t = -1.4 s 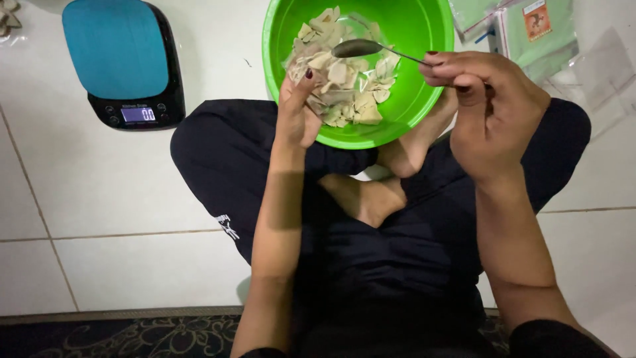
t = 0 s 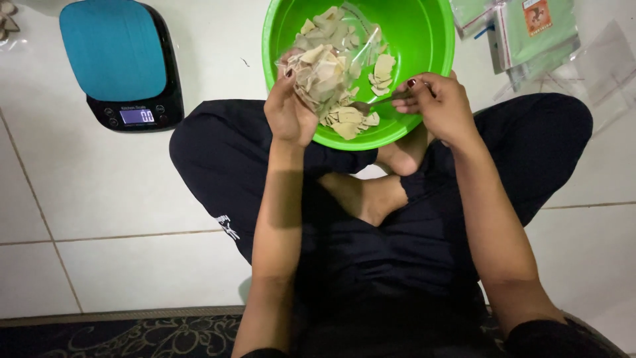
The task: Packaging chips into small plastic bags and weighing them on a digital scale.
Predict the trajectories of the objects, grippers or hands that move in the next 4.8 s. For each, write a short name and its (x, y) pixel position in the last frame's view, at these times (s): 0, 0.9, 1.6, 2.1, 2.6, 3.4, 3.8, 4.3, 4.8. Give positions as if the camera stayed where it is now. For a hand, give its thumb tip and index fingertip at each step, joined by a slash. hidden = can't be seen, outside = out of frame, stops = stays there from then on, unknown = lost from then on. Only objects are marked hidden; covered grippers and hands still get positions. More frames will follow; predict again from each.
metal spoon: (383, 100) (472, 57) (409, 39) (391, 64) (446, 53) (404, 67) (404, 68) (406, 70) (405, 77)
small clear plastic bag of chips: (324, 70) (330, 63) (330, 67) (338, 80) (343, 70) (135, 43) (116, 47) (114, 41) (108, 53)
green plastic bowl: (358, 57) (358, 57) (358, 57) (358, 57) (358, 57) (358, 57) (358, 57) (358, 57) (386, 57)
left hand: (293, 74)/(303, 50) (313, 74)/(301, 43) (325, 80)/(292, 33) (323, 83)/(314, 47) (315, 70)/(314, 67) (106, 47)/(103, 42) (83, 42)/(85, 44) (113, 61)/(82, 46) (296, 79)/(262, 50)
right hand: (412, 79)/(399, 92) (558, 32)/(535, 41) (487, 59)/(458, 50) (447, 76)/(425, 75) (506, 63)/(485, 62) (448, 66)/(434, 69) (446, 68)/(434, 70) (448, 71)/(436, 72) (443, 79)/(430, 81)

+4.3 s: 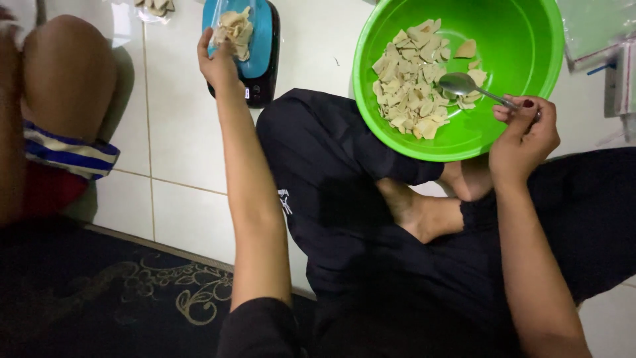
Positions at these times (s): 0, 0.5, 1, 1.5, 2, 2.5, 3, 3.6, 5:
metal spoon: (487, 94) (484, 101) (484, 102) (477, 97) (478, 96) (486, 96) (482, 92) (459, 114) (527, 92)
small clear plastic bag of chips: (235, 30) (230, 39) (230, 39) (230, 20) (244, 21) (361, 79) (407, 97) (412, 101) (413, 102)
green plastic bowl: (458, 62) (462, 75) (460, 70) (454, 68) stops
left hand: (228, 45)/(210, 30) (374, 85)/(350, 54) (374, 90)/(349, 55) (233, 20)/(205, 10) (222, 24)/(226, 20) (343, 81)/(334, 48) (370, 104)/(382, 74) (370, 105)/(384, 74) (385, 113)/(386, 71)
right hand: (534, 103)/(521, 102) (526, 110)/(511, 110) (524, 108)/(511, 106) (530, 103)/(515, 103) (529, 101)/(514, 102) (529, 101)/(506, 97) (508, 90)/(493, 89) (502, 96)/(479, 107) (624, 112)/(578, 105)

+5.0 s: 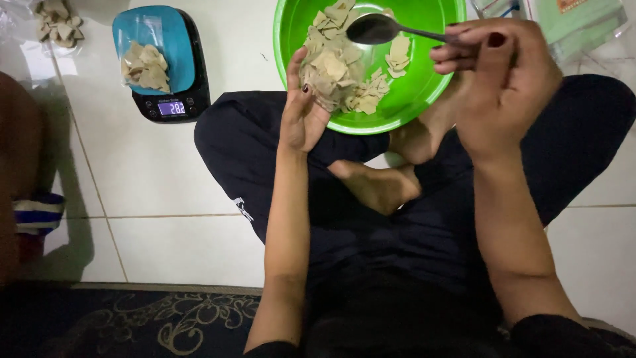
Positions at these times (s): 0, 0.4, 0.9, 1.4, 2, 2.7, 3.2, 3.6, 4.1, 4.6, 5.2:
metal spoon: (417, 33) (424, 42) (411, 63) (412, 67) (407, 67) (409, 69) (410, 70) (408, 69) (447, 59) (463, 70) (460, 78)
small clear plastic bag of chips: (330, 73) (334, 75) (294, 61) (149, 62) (140, 58) (140, 58) (149, 38) (156, 41) (309, 68) (347, 89) (359, 97)
left hand: (313, 92)/(304, 50) (320, 91)/(308, 60) (276, 68)/(269, 61) (127, 57)/(131, 56) (202, 52)/(181, 40) (283, 84)/(274, 70) (136, 37)/(109, 35) (138, 40)/(136, 36) (297, 76)/(270, 31) (348, 90)/(340, 61) (360, 103)/(345, 75)
right hand: (500, 30)/(468, 37) (514, 40)/(486, 45) (470, 52)/(452, 58) (467, 57)/(451, 63) (460, 56)/(446, 64) (460, 59)/(445, 64) (460, 58)/(444, 65) (460, 55)/(445, 63) (522, 51)/(492, 59) (563, 83)/(531, 75) (541, 55)/(507, 60)

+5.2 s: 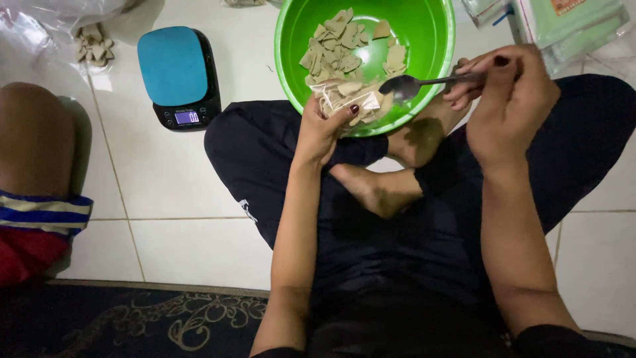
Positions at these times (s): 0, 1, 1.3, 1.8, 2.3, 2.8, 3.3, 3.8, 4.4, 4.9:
metal spoon: (437, 82) (446, 78) (455, 57) (422, 74) (418, 78) (418, 76) (415, 76) (415, 76) (472, 64) outside
small clear plastic bag of chips: (350, 102) (349, 102) (333, 102) (275, 60) (246, 1) outside outside outside stops
left hand: (355, 109)/(342, 84) (348, 112)/(330, 75) (319, 112)/(290, 79) (257, 64)/(256, 59) outside outside outside outside outside (347, 96)/(318, 74)
right hand: (506, 57)/(483, 64) (516, 29)/(497, 49) (538, 20)/(518, 34) (466, 48)/(452, 60) (460, 55)/(447, 66) (461, 56)/(447, 70) (461, 52)/(445, 69) (461, 49)/(447, 67) (548, 45)/(512, 58) outside

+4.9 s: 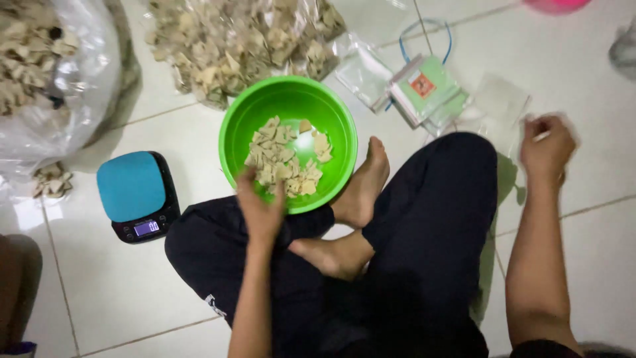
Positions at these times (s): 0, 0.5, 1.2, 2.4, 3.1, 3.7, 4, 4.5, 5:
metal spoon: (556, 164) (517, 181) (531, 184) hidden (505, 156) (513, 129) (370, 208) (323, 183) (323, 155)
small clear plastic bag: hidden (519, 132) (525, 133) (301, 172) (263, 181) (259, 180) (271, 174) (292, 195) (289, 164)
left hand: (280, 179)/(254, 167) (320, 208)/(317, 200) (319, 214)/(316, 206) (284, 185)/(281, 186) (264, 194)/(246, 193) (268, 193)/(252, 191) (287, 192)/(271, 192) (294, 208)/(276, 196) (270, 176)/(245, 165)
right hand: (530, 117)/(534, 125) (495, 153)/(496, 148) (513, 143)/(518, 145) (349, 170)/(353, 168) (509, 153)/(515, 159) (512, 123)/(522, 134) (373, 166)/(354, 163) (307, 189)/(305, 186) (304, 160)/(307, 149)

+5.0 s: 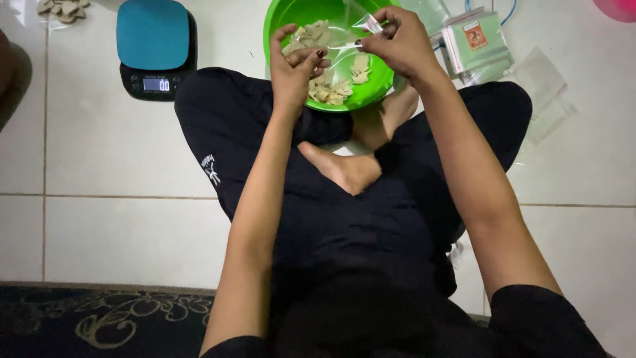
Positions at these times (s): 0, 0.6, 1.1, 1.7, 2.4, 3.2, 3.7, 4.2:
metal spoon: (389, 32) (373, 18) (359, 7) (366, 23) (357, 61) (375, 58) (416, 6) outside
small clear plastic bag: (340, 48) (334, 45) (325, 28) (309, 28) (311, 24) (318, 23) stops
left hand: (318, 52)/(297, 31) (334, 39)/(325, 18) (324, 28)/(321, 25) (296, 33)/(292, 20) (303, 37)/(294, 28) (293, 18)/(293, 16) stops
right hand: (360, 43)/(367, 30) (341, 32)/(356, 16) (335, 21)/(344, 11) (376, 25)/(371, 24) (359, 47)/(354, 58) (395, 40)/(388, 48) outside outside

